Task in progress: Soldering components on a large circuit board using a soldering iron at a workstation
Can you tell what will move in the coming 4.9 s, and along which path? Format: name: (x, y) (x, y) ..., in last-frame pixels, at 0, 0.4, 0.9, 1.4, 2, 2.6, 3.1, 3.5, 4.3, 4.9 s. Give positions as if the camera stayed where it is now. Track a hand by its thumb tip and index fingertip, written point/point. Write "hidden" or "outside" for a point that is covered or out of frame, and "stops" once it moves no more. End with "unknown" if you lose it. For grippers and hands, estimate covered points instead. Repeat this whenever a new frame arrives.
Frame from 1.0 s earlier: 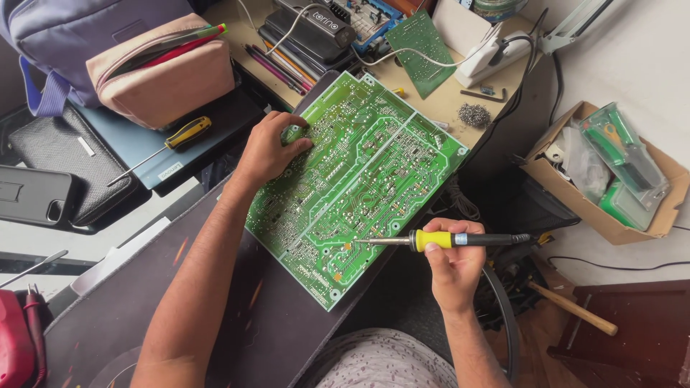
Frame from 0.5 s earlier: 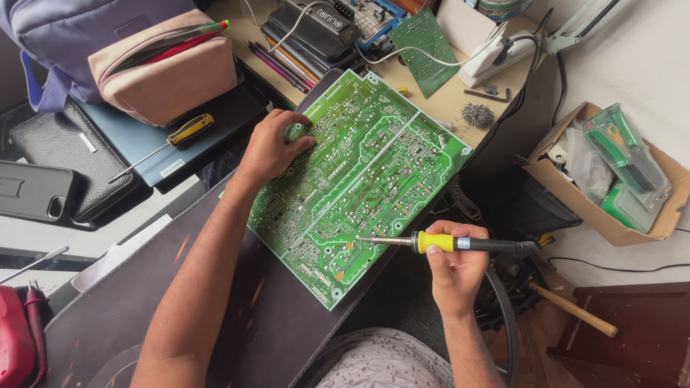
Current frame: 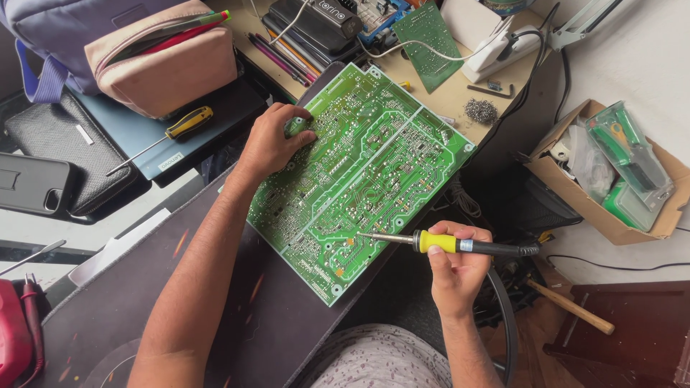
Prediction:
yellow and black soldering iron: (444, 244) (444, 244) (446, 244) (448, 245) (463, 245) (463, 251) (457, 249) stops
right hand: (430, 243)/(455, 236) (431, 243)/(457, 237) (434, 244)/(459, 237) (436, 243)/(462, 238) (449, 245)/(478, 238) (450, 251)/(478, 243) (443, 248)/(471, 242) stops

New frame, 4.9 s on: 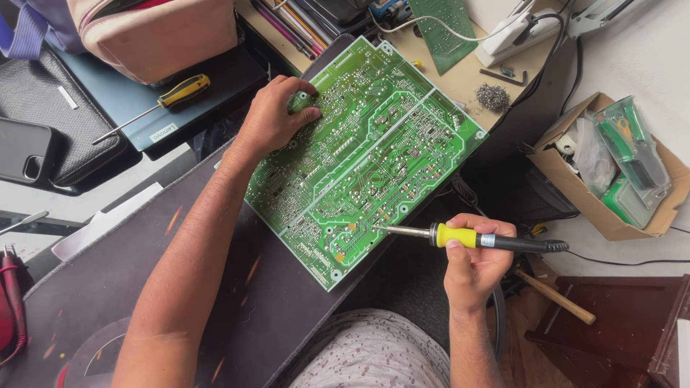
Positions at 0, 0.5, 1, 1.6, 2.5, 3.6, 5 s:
yellow and black soldering iron: (464, 237) (457, 234) (489, 233) (510, 230) (520, 224) (472, 238) (454, 239)
left hand: (322, 110)/(314, 90) (323, 110)/(315, 89) (320, 111)/(314, 90) (286, 127)/(284, 128) (365, 269)/(363, 228) (328, 230)/(327, 225) (304, 218)/(306, 220)
right hand: (445, 235)/(473, 230) (441, 232)/(469, 225) (482, 232)/(507, 228) (517, 231)/(515, 234) (532, 225)/(538, 222) (476, 240)/(491, 233) (454, 240)/(471, 233)

